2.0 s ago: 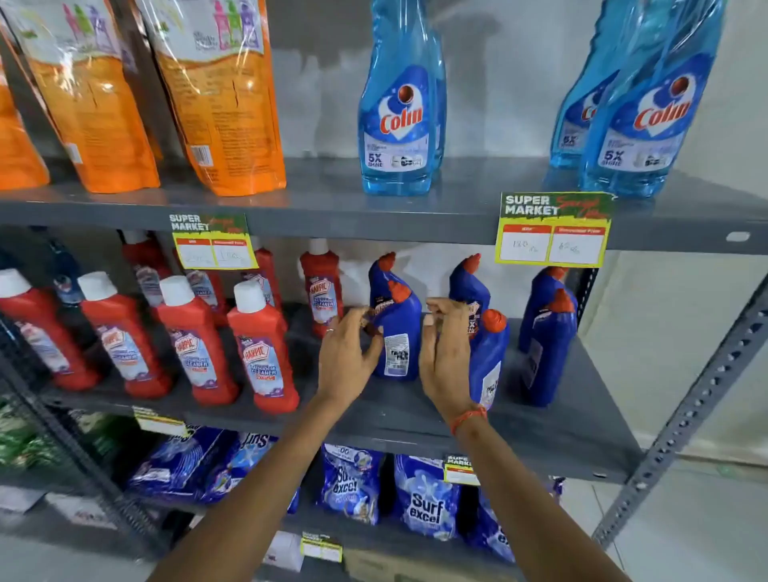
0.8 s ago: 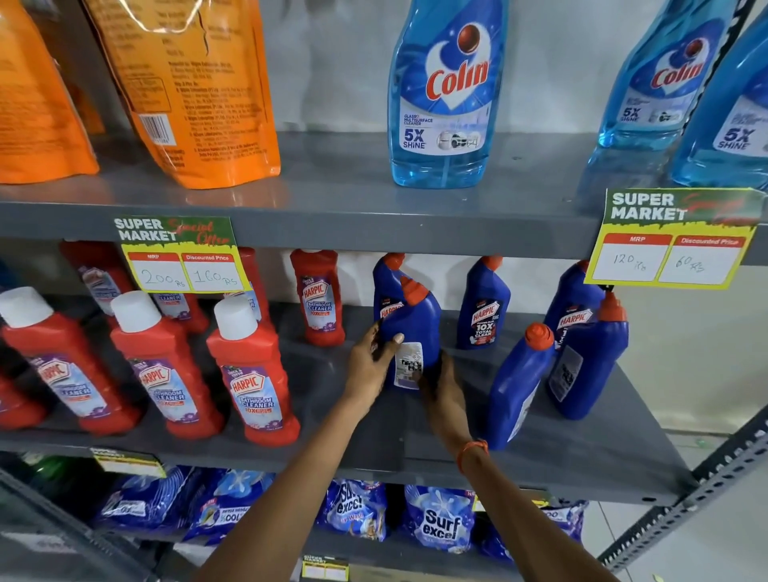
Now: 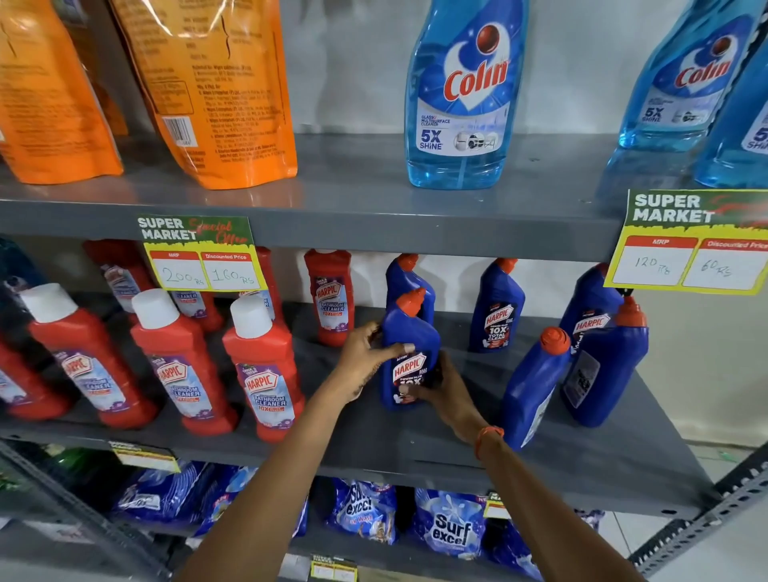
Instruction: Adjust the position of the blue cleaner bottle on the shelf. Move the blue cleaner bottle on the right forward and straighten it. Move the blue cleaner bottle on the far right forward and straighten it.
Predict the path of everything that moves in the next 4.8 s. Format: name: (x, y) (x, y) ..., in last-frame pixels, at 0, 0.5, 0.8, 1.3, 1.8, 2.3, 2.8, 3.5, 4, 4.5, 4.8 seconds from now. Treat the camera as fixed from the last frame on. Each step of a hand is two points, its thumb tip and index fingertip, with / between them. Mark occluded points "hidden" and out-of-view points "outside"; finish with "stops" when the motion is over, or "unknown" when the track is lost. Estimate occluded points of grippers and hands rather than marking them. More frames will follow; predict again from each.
blue Harpic bottle with orange cap: (409, 354) (394, 354) (405, 358) stops
blue Harpic bottle with orange cap: (532, 389) (532, 389) (532, 389) (532, 389) (530, 380) (530, 340) (519, 374) (515, 379) stops
blue Harpic bottle with orange cap: (605, 365) (605, 365) (605, 365) (605, 365) (605, 365) (605, 365) (605, 365) (605, 365) (605, 353) (612, 354) (625, 360)
left hand: (410, 349)/(400, 328) (391, 351)/(378, 320) (423, 335)/(382, 291) (546, 373)/(511, 344) (553, 380)/(525, 360) (564, 340)/(514, 323) (516, 372)/(510, 348) (585, 356)/(524, 291) (631, 367)/(594, 365) (641, 367)/(595, 346) (645, 359)/(611, 340)
right hand: (403, 390)/(419, 356) (408, 388)/(416, 359) (457, 318)/(459, 283) (588, 329)/(580, 310) (528, 424)/(523, 393) (514, 402)/(530, 371) (510, 406)/(518, 368) (587, 371)/(582, 352) (582, 393)/(599, 371) (591, 389)/(602, 373) (622, 382)/(629, 354)

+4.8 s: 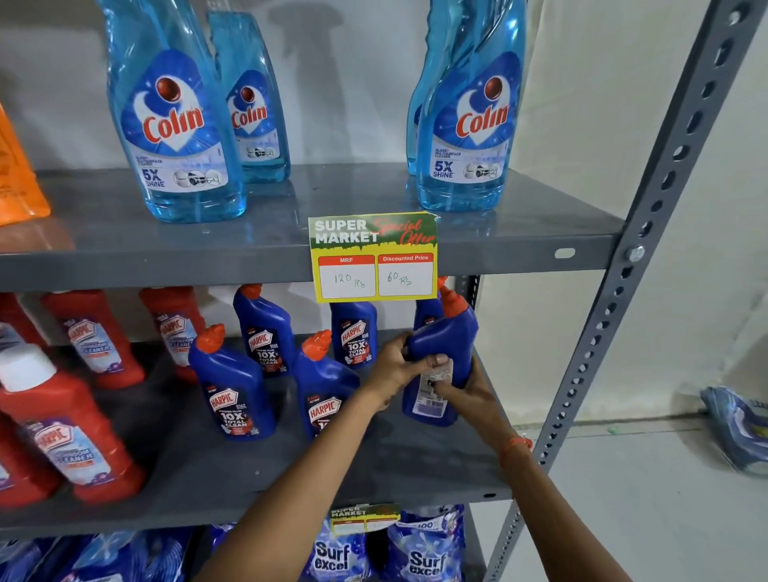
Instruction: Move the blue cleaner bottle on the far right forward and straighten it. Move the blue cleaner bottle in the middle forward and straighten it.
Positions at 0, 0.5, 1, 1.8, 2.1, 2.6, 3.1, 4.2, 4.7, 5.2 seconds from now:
blue Harpic bottle with orange cap: (324, 388) (324, 388) (324, 388) (324, 388) (324, 388) (324, 388) (328, 389) (372, 415) (392, 420) (392, 420)
blue Harpic bottle with orange cap: (439, 361) (448, 369) (436, 368) (462, 406) (471, 417) (468, 425) stops
left hand: (446, 359)/(429, 344) (438, 366)/(435, 355) (429, 370)/(417, 359) (453, 434)/(441, 418) (462, 448)/(449, 430) (430, 425)/(415, 391) (321, 411)/(302, 380) (341, 448)/(337, 426) (268, 394)/(243, 355) (223, 389)/(218, 368)
right hand: (431, 382)/(445, 355) (444, 401)/(446, 368) (463, 394)/(450, 362) (491, 435)/(479, 417) (497, 452)/(489, 426) (486, 416)/(507, 379) (343, 404)/(360, 372) (380, 440)/(392, 408) (308, 375)/(312, 348) (235, 383)/(262, 357)

